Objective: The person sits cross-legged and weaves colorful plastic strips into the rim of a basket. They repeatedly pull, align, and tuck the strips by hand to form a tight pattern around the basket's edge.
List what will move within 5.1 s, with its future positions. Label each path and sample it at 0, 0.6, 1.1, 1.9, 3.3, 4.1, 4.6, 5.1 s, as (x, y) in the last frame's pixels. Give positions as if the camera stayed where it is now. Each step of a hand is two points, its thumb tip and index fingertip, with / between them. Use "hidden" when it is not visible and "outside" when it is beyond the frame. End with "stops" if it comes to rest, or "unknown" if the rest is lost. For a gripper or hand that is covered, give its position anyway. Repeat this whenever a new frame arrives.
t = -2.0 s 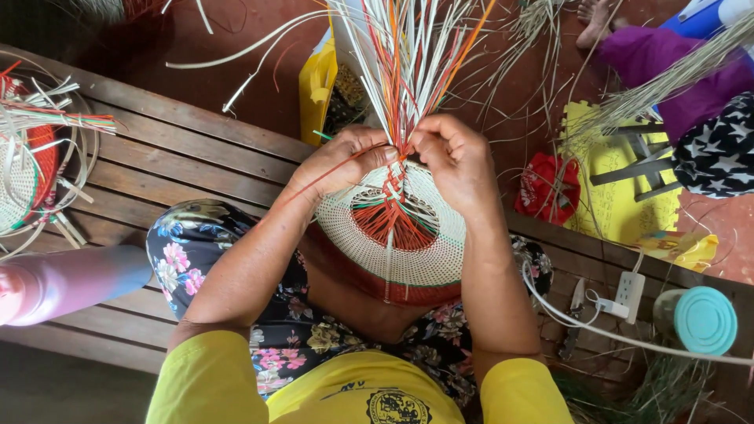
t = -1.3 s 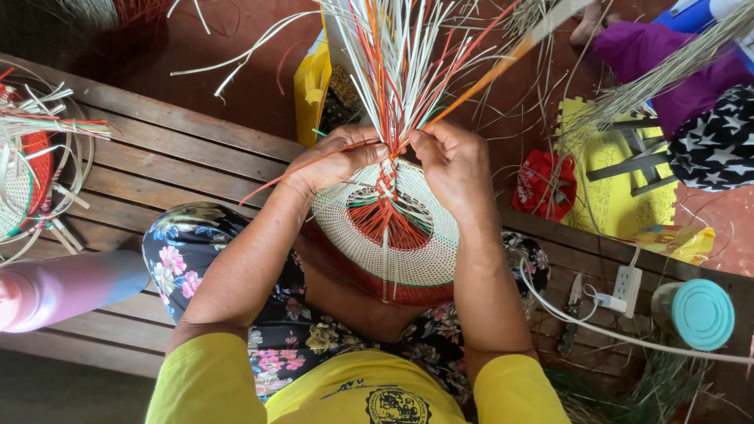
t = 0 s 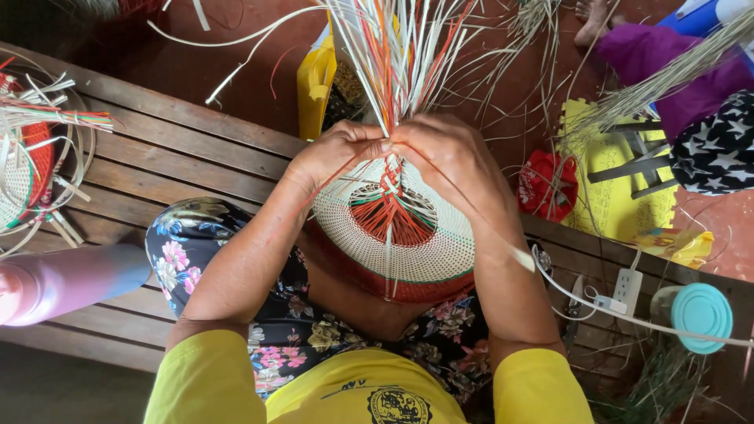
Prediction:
round cream and red woven piece with loose strands: (392, 214) (382, 225) (380, 225) (391, 215) (393, 216) (392, 217) (383, 221) (380, 213)
right hand: (395, 150)/(387, 144) (366, 166)/(345, 157) (384, 198)/(375, 198) (400, 133)/(398, 130) (418, 128)/(411, 124) (403, 139)/(400, 136) (392, 203)/(394, 207) (406, 225)/(394, 220)

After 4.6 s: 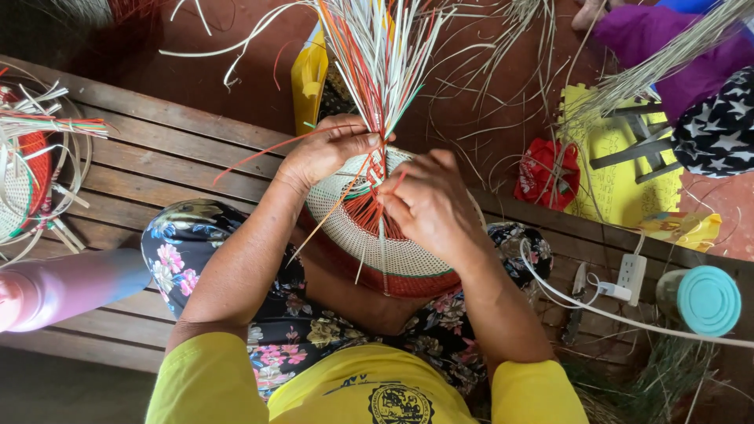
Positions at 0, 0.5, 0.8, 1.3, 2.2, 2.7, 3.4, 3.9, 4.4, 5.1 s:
round cream and red woven piece with loose strands: (375, 216) (372, 207) (391, 213) (397, 221) (396, 220) (399, 220) (399, 220) (400, 219) (404, 219) (406, 281)
left hand: (381, 142)/(390, 131) (383, 134)/(386, 132) (367, 138)/(388, 130) (393, 143)/(412, 127) (397, 126)/(402, 153) (402, 132)/(403, 153) (399, 133)/(410, 139) (400, 139)/(416, 129) (399, 140)/(416, 132) (400, 156)/(415, 139)
right hand: (383, 196)/(385, 200) (394, 218)/(381, 213) (419, 240)/(417, 201) (421, 156)/(420, 141) (434, 131)/(429, 123) (413, 130)/(418, 123) (419, 128)/(416, 126) (417, 140)/(419, 137) (404, 131)/(393, 127) (365, 237)/(358, 239)

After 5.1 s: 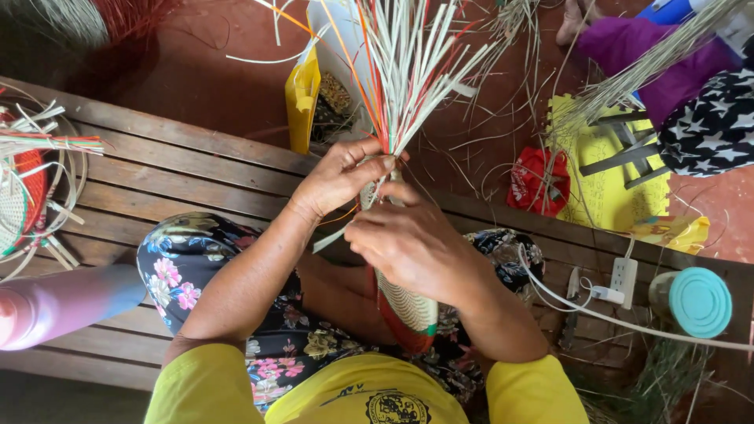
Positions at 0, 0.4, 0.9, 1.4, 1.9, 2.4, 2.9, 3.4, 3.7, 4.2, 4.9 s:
round cream and red woven piece with loose strands: (401, 289) (388, 231) (383, 234) (387, 235) (380, 233) stops
left hand: (392, 166)/(406, 150) (386, 154)/(403, 141) (385, 159)/(403, 141) (387, 160)/(405, 145) (387, 152)/(407, 144) (386, 150)/(405, 138) (390, 153)/(409, 137) (388, 151)/(407, 140) (389, 150)/(406, 135) (387, 150)/(405, 136) (384, 151)/(401, 139)
right hand: (359, 246)/(352, 248) (410, 159)/(402, 153) (390, 147)/(390, 151) (401, 145)/(402, 145) (411, 139)/(408, 141) (399, 137)/(398, 139) (405, 136)/(417, 129) (402, 140)/(399, 141) (407, 140)/(404, 149) (406, 149)/(403, 144) (402, 157)/(406, 154)

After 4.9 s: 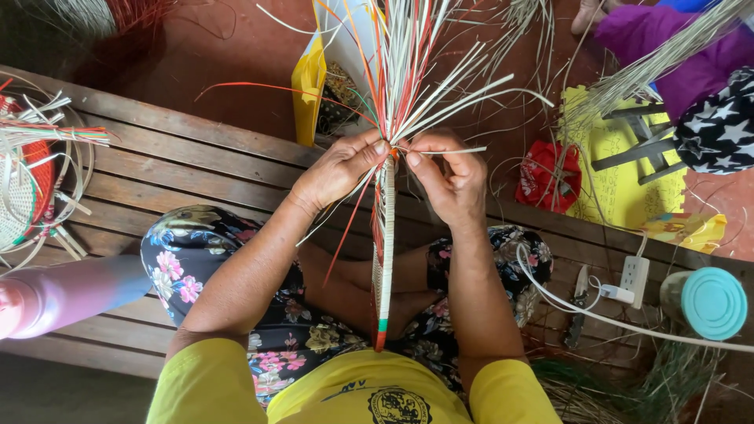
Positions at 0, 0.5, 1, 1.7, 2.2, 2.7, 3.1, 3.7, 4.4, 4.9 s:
round cream and red woven piece with loose strands: (384, 227) (376, 228) (369, 232) (374, 229) (370, 229) (371, 227) (376, 228) (371, 228) (364, 233) (365, 235)
left hand: (389, 145)/(407, 133) (384, 140)/(404, 131) (384, 159)/(407, 155) (386, 157)/(407, 141) (382, 152)/(403, 139) (388, 149)/(408, 144) (389, 151)/(408, 146) (386, 147)/(405, 135) (383, 155)/(402, 147) (382, 162)/(402, 152)
right hand: (406, 151)/(411, 148) (397, 186)/(393, 183) (382, 202)/(376, 204) (390, 148)/(393, 143) (398, 155)/(393, 151) (399, 136)/(390, 132) (401, 124)/(389, 120) (394, 154)/(395, 154) (402, 157)/(390, 149) (392, 142)/(395, 140)

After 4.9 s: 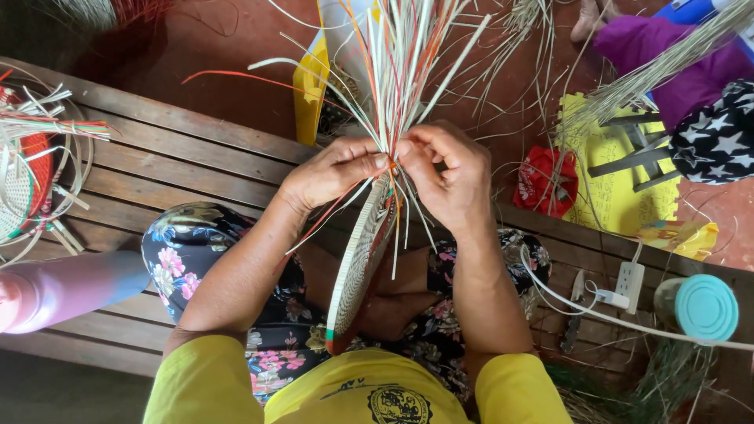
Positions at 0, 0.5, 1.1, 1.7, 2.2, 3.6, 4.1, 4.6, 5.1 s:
left hand: (385, 164)/(405, 154) (382, 158)/(402, 145) (376, 158)/(395, 145) (378, 156)/(397, 148) (387, 157)/(390, 167) (380, 152)/(391, 154) (390, 153)/(407, 150) stops
right hand: (398, 144)/(400, 142) (394, 144)/(392, 146) (392, 138)/(391, 133) (393, 142)/(393, 146) (382, 138)/(368, 128) (402, 136)/(394, 131) (408, 129)/(403, 136) (396, 130)/(399, 134) (393, 126)/(399, 125)

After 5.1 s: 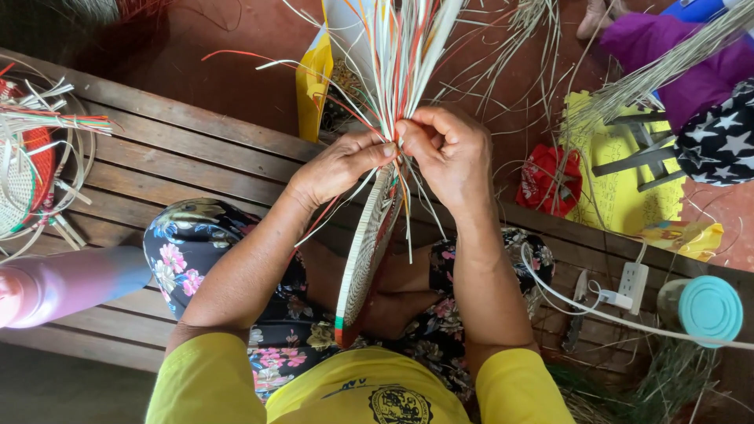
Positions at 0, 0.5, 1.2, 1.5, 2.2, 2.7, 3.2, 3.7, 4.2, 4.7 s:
round cream and red woven piece with loose strands: (371, 231) (370, 230) (358, 233) (358, 235) (358, 277) (375, 354) (396, 381) (397, 382) (392, 397) (378, 308)
left hand: (392, 151)/(408, 145) (392, 148)/(410, 143) (379, 148)/(395, 142) (387, 159)/(404, 157) (394, 202)/(410, 209) (445, 304)/(458, 300) (458, 314)/(476, 307) (480, 279)/(484, 270) (514, 288)/(514, 260) (426, 163)/(431, 167)
right hand: (398, 123)/(405, 122) (401, 128)/(395, 130) (384, 196)/(376, 190) (376, 201)/(371, 195) (422, 359)/(405, 346) (403, 314)/(409, 277) (482, 221)/(476, 260) (466, 255)/(424, 246) (455, 227)/(431, 237) unknown

